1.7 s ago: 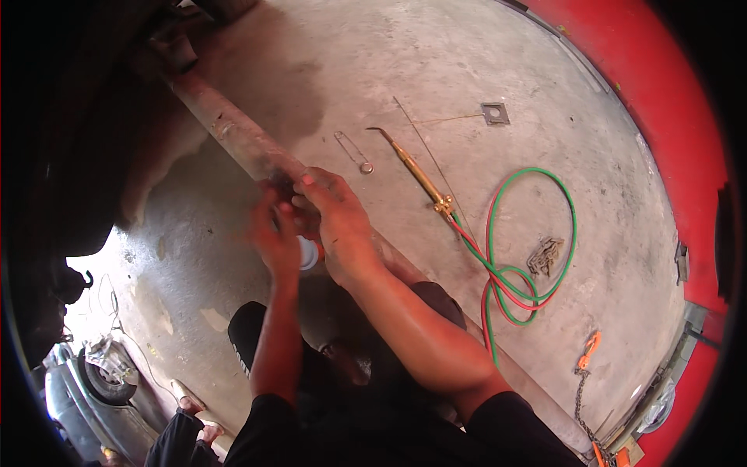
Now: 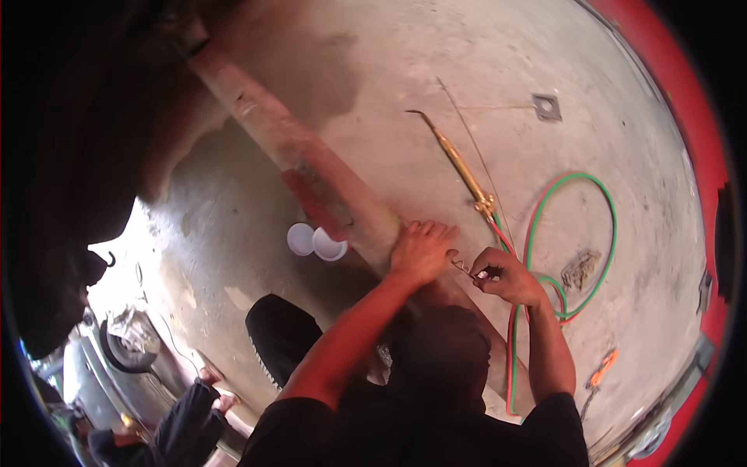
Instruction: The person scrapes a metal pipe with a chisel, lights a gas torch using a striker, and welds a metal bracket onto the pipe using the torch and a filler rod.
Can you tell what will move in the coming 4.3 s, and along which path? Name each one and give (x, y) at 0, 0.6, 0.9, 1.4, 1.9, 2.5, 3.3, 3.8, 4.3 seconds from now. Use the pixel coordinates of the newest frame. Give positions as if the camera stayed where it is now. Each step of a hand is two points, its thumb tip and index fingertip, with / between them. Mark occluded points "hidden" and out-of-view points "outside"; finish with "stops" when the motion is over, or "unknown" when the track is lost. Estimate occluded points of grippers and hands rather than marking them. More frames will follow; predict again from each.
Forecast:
brass gas torch with hoses: (462, 170) (462, 170) (451, 160) (481, 169) (403, 307) (249, 273) (254, 253) (257, 247) (275, 223)
wire flint striker: (469, 271) (456, 241) (460, 240) (463, 229) (293, 196) (219, 217) (228, 197) (235, 197) (313, 162)
left hand: (442, 250)/(446, 225) (441, 241)/(441, 231) (438, 240)/(438, 232) (444, 233)/(443, 225) (283, 212)/(298, 206) (208, 216)/(209, 207) (209, 204)/(233, 190) (216, 203)/(236, 190) (298, 211)/(310, 197)
right hand: (478, 283)/(474, 274) (478, 183)/(476, 172) (460, 199)/(476, 182) (492, 212)/(489, 213) (433, 434)/(435, 344) (272, 343)/(276, 290) (286, 340)/(293, 283) (284, 328)/(293, 279) (276, 306)/(289, 250)

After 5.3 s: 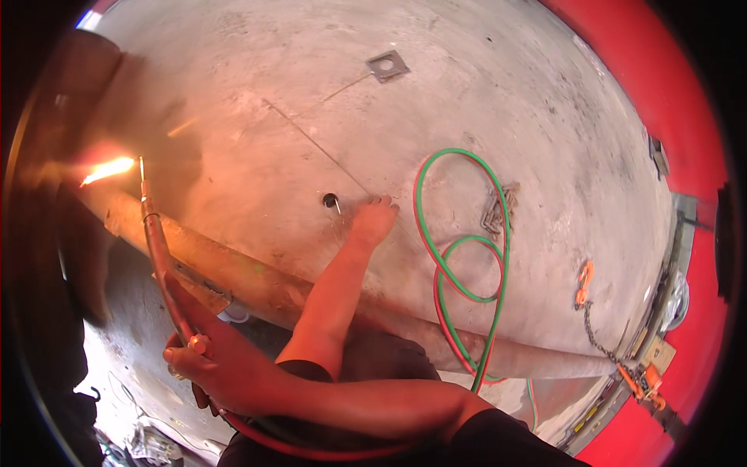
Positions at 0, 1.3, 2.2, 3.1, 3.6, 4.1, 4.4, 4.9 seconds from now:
brass gas torch with hoses: (162, 264) (154, 299) (156, 296) (148, 311) (153, 320) (157, 325) (157, 323) (158, 316)
long thin filler rod: (333, 159) (316, 191) (217, 216) (97, 367) (95, 368) (94, 358) stops
left hand: (386, 214)/(390, 207) (376, 209)/(371, 205) (215, 185)/(231, 174) (100, 447)/(93, 420) (102, 448)/(95, 426) (94, 435)/(90, 414) stops
right hand: (168, 352)/(174, 273) (178, 379)/(186, 296) (190, 371)/(192, 282) (186, 379)/(183, 300) (203, 391)/(186, 316) (207, 399)/(190, 320) (210, 398)/(190, 319) (210, 395)/(194, 311)

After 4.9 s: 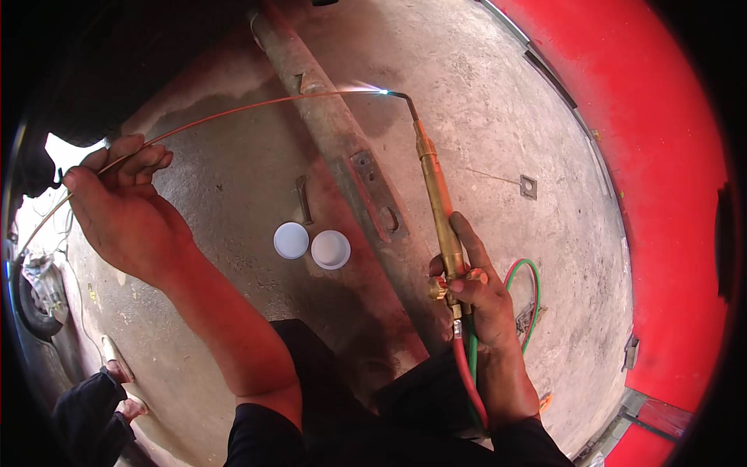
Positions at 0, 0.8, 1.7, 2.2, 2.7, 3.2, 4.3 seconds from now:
brass gas torch with hoses: (437, 194) (436, 193) (434, 196) (433, 197) (440, 207) (443, 221) (419, 236)
long thin filler rod: (198, 121) (200, 119) (195, 121) (196, 125) (250, 144) (190, 170) hidden
left hand: (75, 182)/(109, 147) (77, 173)/(111, 145) (75, 166)/(113, 142) (85, 167)/(115, 141) (254, 117)/(263, 141) (152, 122)/(192, 145) unknown
right hand: (453, 289)/(455, 221) (455, 291)/(458, 219) (457, 297)/(455, 221) (453, 293)/(458, 221) (457, 277)/(458, 223) (456, 302)/(459, 243) (433, 308)/(435, 261)

